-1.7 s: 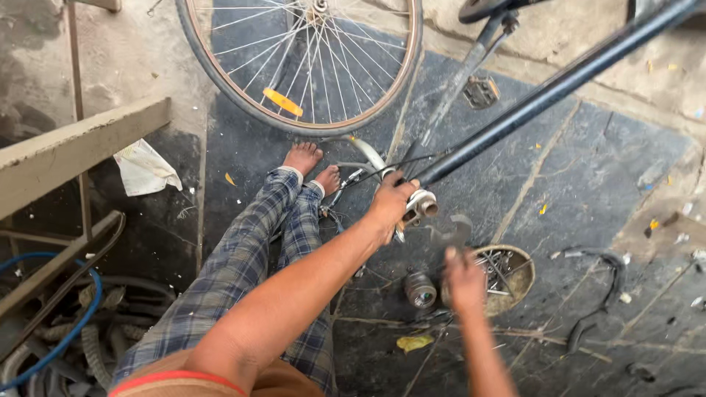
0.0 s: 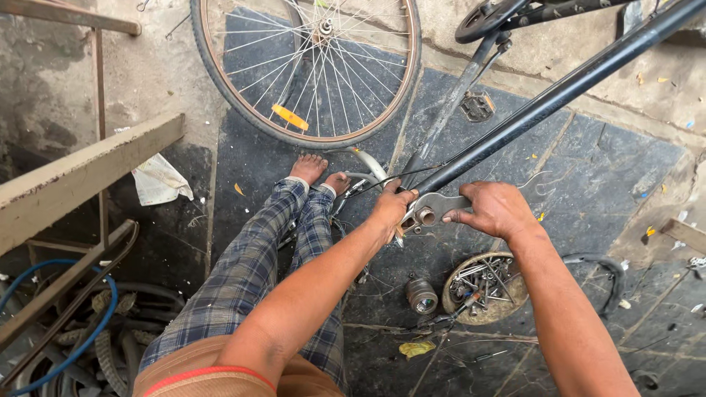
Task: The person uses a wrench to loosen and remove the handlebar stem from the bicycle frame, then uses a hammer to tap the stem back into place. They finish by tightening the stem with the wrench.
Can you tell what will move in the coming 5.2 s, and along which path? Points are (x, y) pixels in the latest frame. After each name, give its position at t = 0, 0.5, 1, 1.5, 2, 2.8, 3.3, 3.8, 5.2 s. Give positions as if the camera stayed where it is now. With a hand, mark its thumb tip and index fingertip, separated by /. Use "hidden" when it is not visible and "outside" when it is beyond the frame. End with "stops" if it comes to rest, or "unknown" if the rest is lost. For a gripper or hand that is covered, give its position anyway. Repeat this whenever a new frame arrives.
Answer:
large flat steel wrench: (481, 202) (397, 259) (486, 201) (409, 254) (478, 199) (392, 244) (476, 198) (477, 199) (401, 249)
left hand: (419, 186)/(402, 176) (420, 181)/(404, 171) (420, 179)/(405, 168) (419, 179)/(404, 168) (417, 173)/(403, 164) (416, 176)/(400, 164) (421, 171)/(410, 164) (425, 171)/(410, 167) (422, 164)/(413, 158)
right hand: (446, 219)/(469, 204) (405, 260)/(390, 264) (451, 214)/(475, 207) (418, 237)/(406, 248) (450, 212)/(475, 204) (400, 246)/(386, 248) (450, 212)/(470, 201) (447, 211)/(471, 200) (418, 226)/(406, 240)

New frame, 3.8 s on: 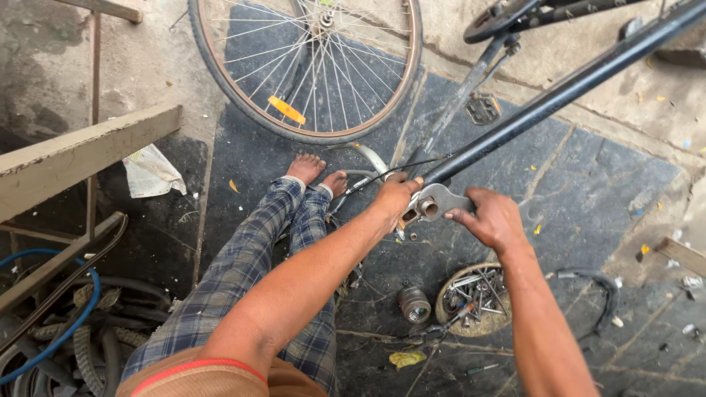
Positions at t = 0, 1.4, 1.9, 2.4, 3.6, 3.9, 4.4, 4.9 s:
large flat steel wrench: (477, 206) (397, 254) (480, 204) (482, 190) (486, 183) (482, 189) (395, 245) (483, 195)
left hand: (424, 175)/(410, 171) (422, 168)/(413, 162) (423, 167)/(416, 161) (424, 170)/(415, 165) (424, 172)/(414, 166) (424, 174)/(417, 168) (416, 167)/(418, 165) (421, 163)/(424, 164)
right hand: (445, 217)/(470, 208) (415, 231)/(402, 245) (454, 212)/(476, 211) (451, 206)/(481, 193) (462, 207)/(485, 185) (453, 208)/(480, 189) (399, 245)/(385, 246) (454, 208)/(478, 200)

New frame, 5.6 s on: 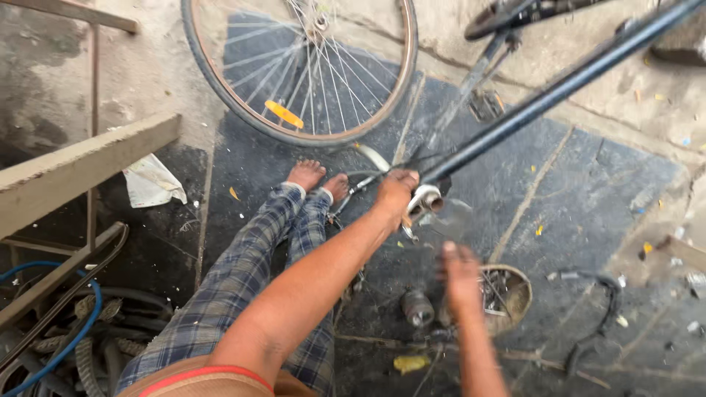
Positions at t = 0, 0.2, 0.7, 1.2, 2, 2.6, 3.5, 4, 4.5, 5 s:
large flat steel wrench: (450, 260) (490, 215) (492, 177) (419, 258) (483, 185) (406, 263) (466, 236) (493, 231) (491, 189) (484, 186)
left hand: (419, 171)/(421, 171) (420, 169)/(423, 171) (422, 172)/(424, 173) (416, 174)/(417, 174) (419, 171)/(424, 173) (421, 159)/(422, 167) (425, 162)/(425, 169) (426, 161)/(427, 165) (432, 163)/(432, 169) (426, 162)/(426, 175)
right hand: (450, 243)/(442, 252) (465, 220)/(485, 221) (461, 203)/(484, 183) (420, 231)/(417, 252) (456, 206)/(473, 188) (417, 251)/(403, 256) (436, 220)/(452, 223) (466, 226)/(482, 227) (459, 208)/(483, 193) (446, 205)/(472, 189)

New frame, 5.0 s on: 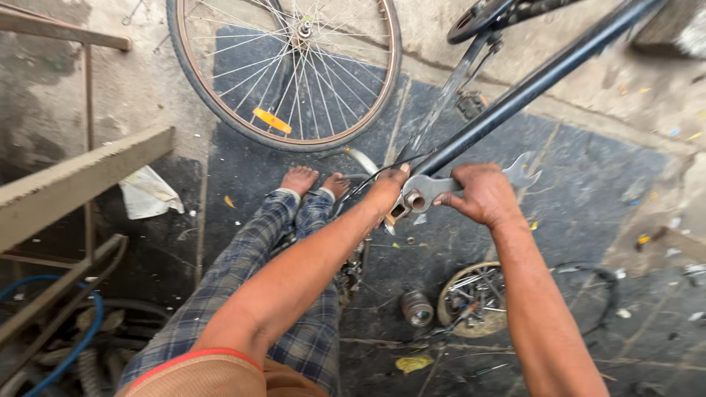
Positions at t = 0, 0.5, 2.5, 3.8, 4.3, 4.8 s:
large flat steel wrench: (470, 184) (386, 255) (410, 249) (429, 243) (487, 211) (484, 184)
left hand: (412, 163)/(414, 176) (405, 163)/(407, 170) (416, 157)/(416, 159) (415, 162)/(417, 161) stops
right hand: (434, 204)/(459, 187) (392, 245)/(386, 247) (420, 223)/(417, 228) (418, 221)/(421, 233) (456, 214)/(474, 211) (451, 199)/(476, 188)

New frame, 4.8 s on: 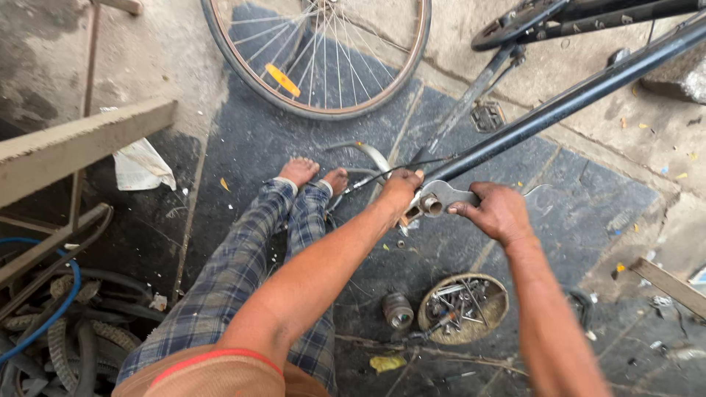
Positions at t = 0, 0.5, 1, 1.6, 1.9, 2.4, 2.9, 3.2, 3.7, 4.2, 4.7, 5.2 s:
large flat steel wrench: (483, 200) (424, 272) (483, 198) (415, 265) (480, 222) (484, 185) (469, 206) (397, 246) (481, 217) (477, 198) (407, 273) (483, 188)
right hand: (449, 210)/(475, 202) (436, 256)/(425, 264) (453, 210)/(476, 203) (431, 247)/(416, 256) (452, 221)/(472, 224) (454, 205)/(479, 188) (439, 207)/(468, 208) (405, 229)/(395, 241) (453, 218)/(476, 221) (444, 210)/(472, 199) (421, 253)/(408, 260) (452, 200)/(475, 195)

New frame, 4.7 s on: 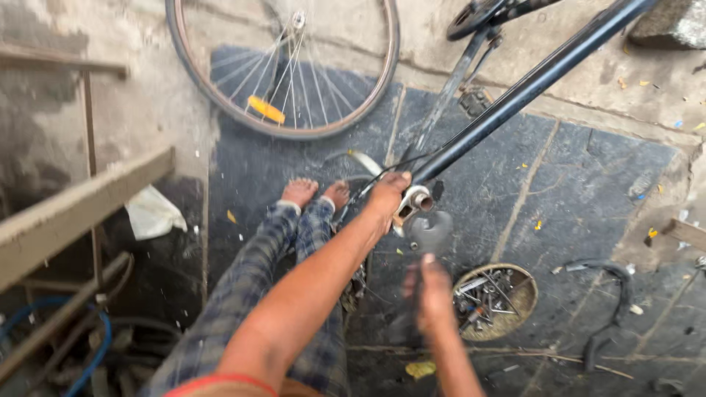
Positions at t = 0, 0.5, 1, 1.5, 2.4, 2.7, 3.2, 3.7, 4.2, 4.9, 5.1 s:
large flat steel wrench: (419, 276) (479, 179) (431, 255) (484, 155) (401, 262) (483, 220) (479, 186) (433, 266) (488, 178) (445, 242) (457, 240)
right hand: (429, 254)/(418, 263) (450, 197)/(473, 187) (436, 236)/(428, 248) (450, 192)/(471, 167) (413, 244)/(402, 252) (456, 218)/(473, 221) (451, 200)/(479, 185) (444, 242)/(432, 256) (454, 194)/(480, 183) (441, 225)/(435, 238) (448, 221)/(447, 233)

